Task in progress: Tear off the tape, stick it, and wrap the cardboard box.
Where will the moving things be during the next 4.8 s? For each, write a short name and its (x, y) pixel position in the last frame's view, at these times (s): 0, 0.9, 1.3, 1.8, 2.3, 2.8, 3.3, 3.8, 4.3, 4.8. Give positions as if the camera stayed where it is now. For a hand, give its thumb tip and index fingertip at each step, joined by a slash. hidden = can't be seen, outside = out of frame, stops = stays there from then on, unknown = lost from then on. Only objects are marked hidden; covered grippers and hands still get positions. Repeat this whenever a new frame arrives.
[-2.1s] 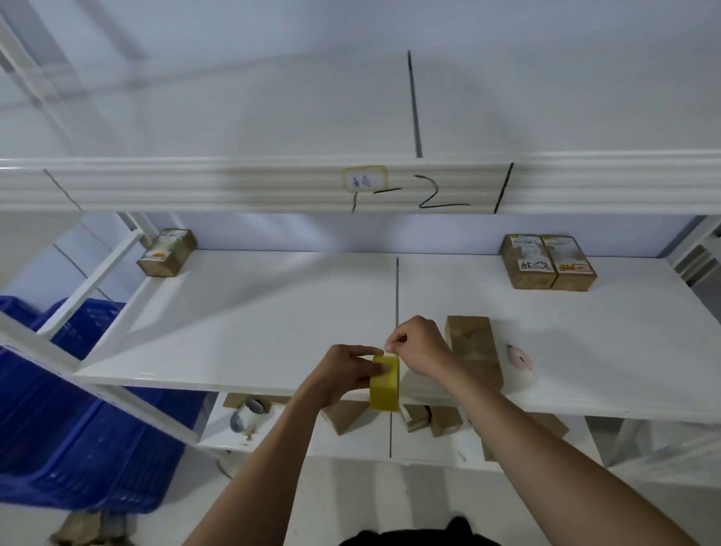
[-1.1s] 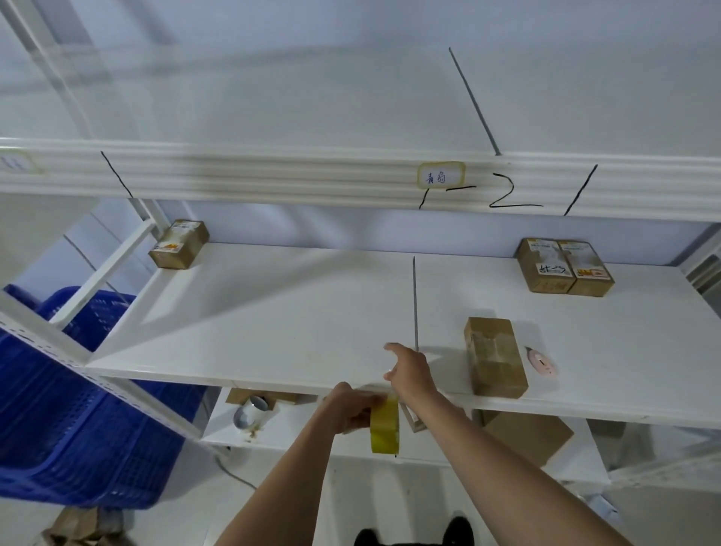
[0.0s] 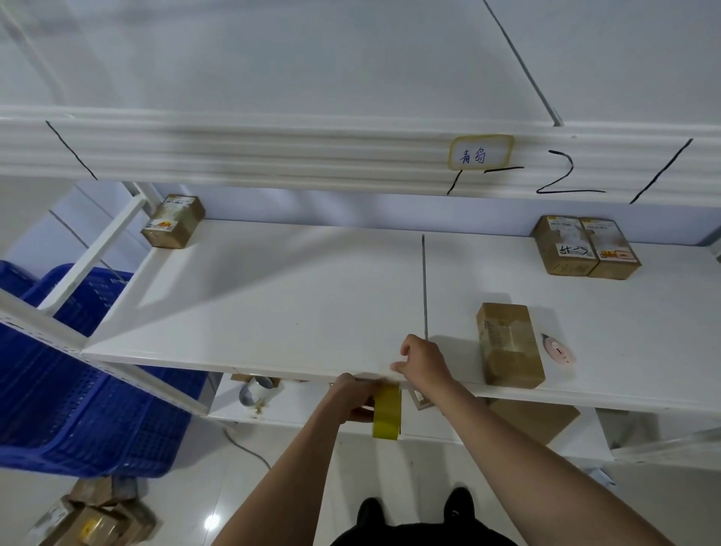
yellow tape roll: (386, 411) (377, 405) stops
small cardboard box with shipping label: (509, 344) (509, 344) (511, 344) (511, 344) (510, 345) (510, 345) (509, 344) (511, 345) (512, 345) (520, 316)
left hand: (384, 380)/(377, 394) (467, 334)/(457, 339) (477, 344)/(473, 345) (480, 341)/(475, 332) (473, 346)/(464, 339) (470, 334)/(465, 335) (479, 323)/(480, 331) (488, 331)/(488, 338) (507, 337)/(504, 342) (512, 315)/(500, 321)
right hand: (391, 363)/(403, 355) (528, 323)/(534, 313) (525, 333)/(537, 328) (525, 333)/(532, 330) (522, 335)/(532, 330) (522, 334)/(529, 331) (522, 333)/(529, 330) (523, 335)/(527, 338) (530, 340)/(530, 342) (526, 306)/(539, 306)

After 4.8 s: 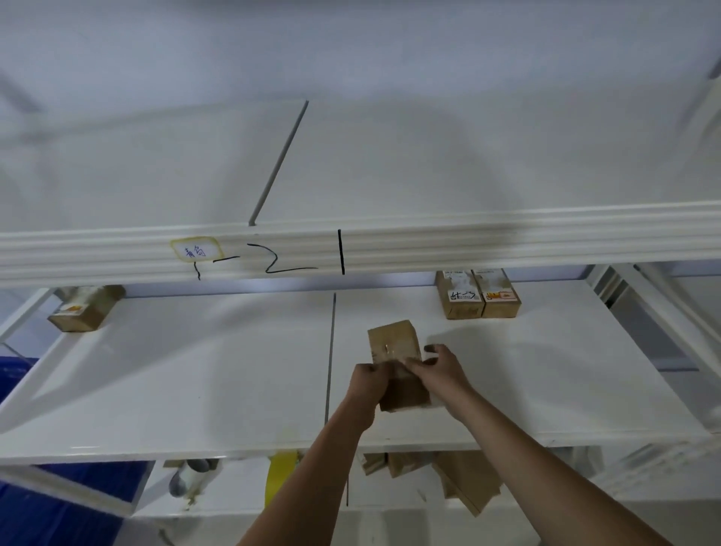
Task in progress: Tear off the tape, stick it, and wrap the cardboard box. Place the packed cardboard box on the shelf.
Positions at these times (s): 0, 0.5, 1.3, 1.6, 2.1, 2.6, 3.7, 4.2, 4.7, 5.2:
small cardboard box with shipping label: (399, 365) (434, 318) (457, 361) (491, 387) (573, 403) (608, 395) (480, 395) (319, 412) (114, 433) (57, 360)
left hand: (391, 364)/(386, 371) (432, 314)/(419, 312) (452, 359)/(440, 343) (474, 384)/(466, 364) (540, 373)/(522, 357) (575, 357)/(542, 353) (442, 363)/(444, 373) (292, 397)/(288, 396) (91, 429)/(89, 420) (41, 367)/(41, 361)
right hand: (400, 355)/(419, 353) (441, 312)/(441, 318) (463, 356)/(454, 346) (494, 372)/(477, 362) (574, 366)/(550, 351) (603, 343)/(565, 333) (487, 339)/(461, 357) (329, 401)/(330, 367) (136, 416)/(149, 381) (84, 350)/(94, 326)

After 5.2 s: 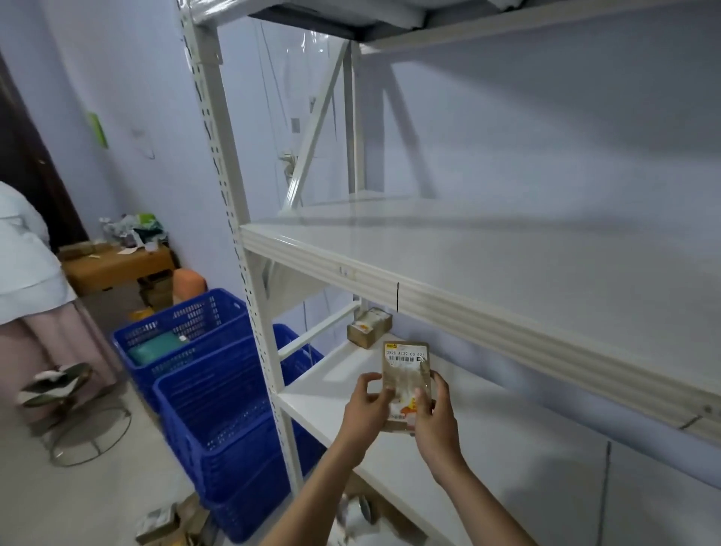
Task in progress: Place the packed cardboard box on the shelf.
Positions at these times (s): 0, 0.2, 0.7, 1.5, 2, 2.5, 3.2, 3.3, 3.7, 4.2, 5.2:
small cardboard box with shipping label: (406, 385) (400, 368) (385, 371) (370, 382) (369, 374) (387, 349) (390, 337) (388, 336) (382, 347) stops
left hand: (391, 383)/(386, 376) (388, 368)/(386, 361) (373, 361)/(369, 357) (350, 367)/(355, 365) (354, 377)/(363, 360) (371, 348)/(380, 338) (374, 336)/(380, 319) (373, 337)/(379, 321) (419, 389)/(428, 375) (597, 538)/(601, 504) outside
right hand: (419, 386)/(425, 368) (414, 366)/(417, 356) (395, 363)/(399, 362) (364, 379)/(377, 371) (357, 374)/(379, 363) (378, 353)/(394, 343) (383, 335)/(401, 323) (388, 334)/(404, 323) (441, 400)/(467, 393) outside outside

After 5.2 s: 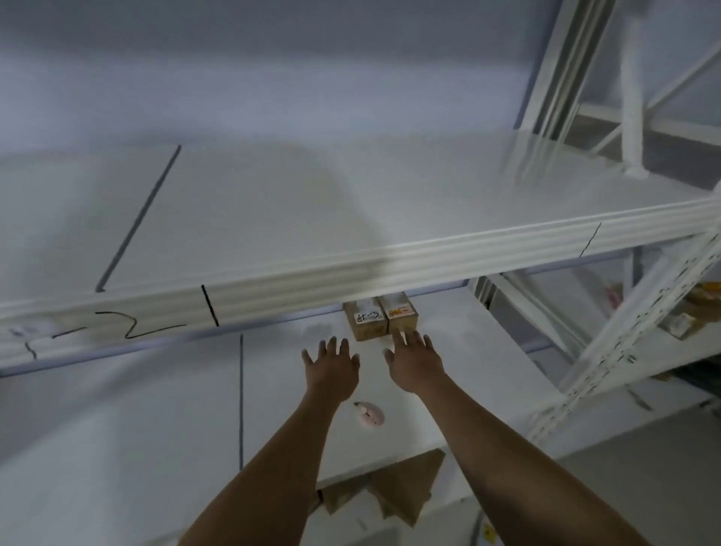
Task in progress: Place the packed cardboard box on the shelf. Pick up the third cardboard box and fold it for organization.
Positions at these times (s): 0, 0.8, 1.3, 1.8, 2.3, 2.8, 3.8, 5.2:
small cardboard box with handwritten label: (365, 317) (369, 321) (364, 324) (367, 359) (333, 363) (318, 380) (323, 392) (326, 392)
left hand: (355, 355)/(344, 338) (345, 350)/(329, 339) (329, 356)/(315, 344) (309, 354)/(295, 344) (298, 350)/(307, 361) (307, 371)/(313, 388) (319, 385)/(316, 387) (330, 399)/(316, 378)
right hand: (388, 348)/(398, 327) (359, 318)/(364, 310) (349, 339)/(355, 322) (352, 348)/(369, 333) (318, 337)/(328, 346) (339, 357)/(317, 373) (324, 375)/(328, 372) (328, 354)/(332, 372)

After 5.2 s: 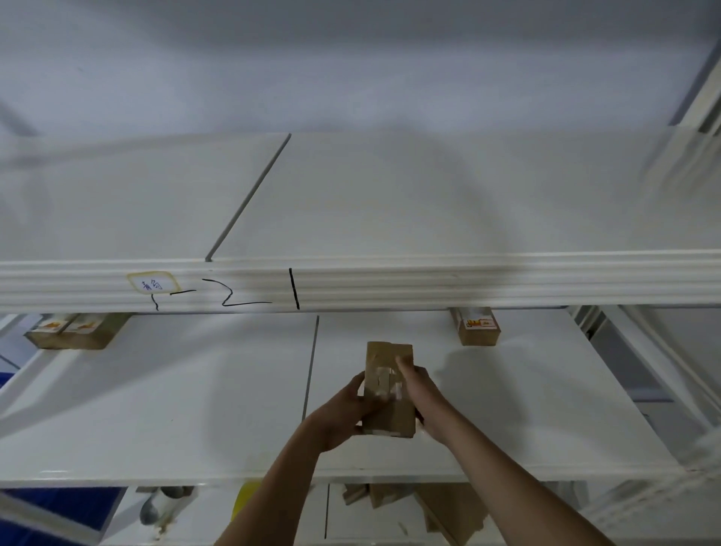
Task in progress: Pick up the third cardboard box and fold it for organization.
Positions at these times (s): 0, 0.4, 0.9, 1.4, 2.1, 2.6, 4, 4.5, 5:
left hand: (391, 397)/(381, 372) (381, 380)/(374, 364) (380, 377)/(373, 376) (376, 375)/(381, 377) (385, 375)/(381, 381) (386, 372)/(386, 359) (379, 385)/(371, 359) (378, 375)/(373, 371) (379, 368)/(377, 381)
right hand: (396, 351)/(397, 369) (384, 373)/(384, 380) (383, 376)/(380, 382) (389, 377)/(385, 382) (390, 378)/(390, 380) (388, 366)/(413, 366) (393, 369)/(416, 372) (391, 364)/(415, 361) (391, 364)/(383, 370)

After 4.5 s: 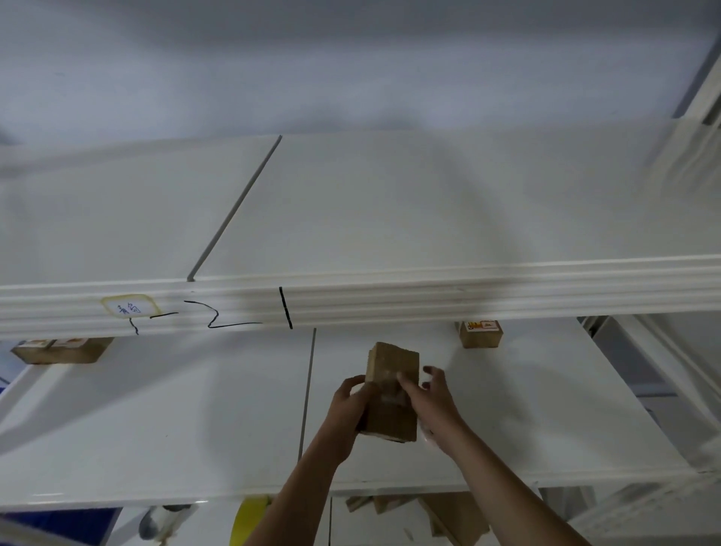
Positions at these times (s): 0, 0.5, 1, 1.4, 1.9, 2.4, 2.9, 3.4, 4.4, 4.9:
small cardboard box with handwritten label: (391, 392) (384, 396) (387, 396) (388, 407) (393, 400) (388, 391) (387, 400) (381, 427) (381, 437) (381, 437)
left hand: (379, 384)/(374, 380) (380, 377)/(378, 389) (375, 375)/(381, 389) (378, 371)/(381, 382) (381, 369)/(389, 384) (391, 401)/(386, 393) (389, 411)/(381, 399) (368, 429)/(364, 424) (342, 433)/(343, 425) (317, 460)/(326, 448)
right hand: (392, 372)/(417, 368) (392, 372)/(384, 378) (404, 368)/(390, 382) (392, 365)/(392, 374) (402, 360)/(400, 376) (389, 385)/(387, 393) (389, 399)/(386, 407) (379, 428)/(394, 425) (427, 421)/(433, 413) (428, 435)/(438, 423)

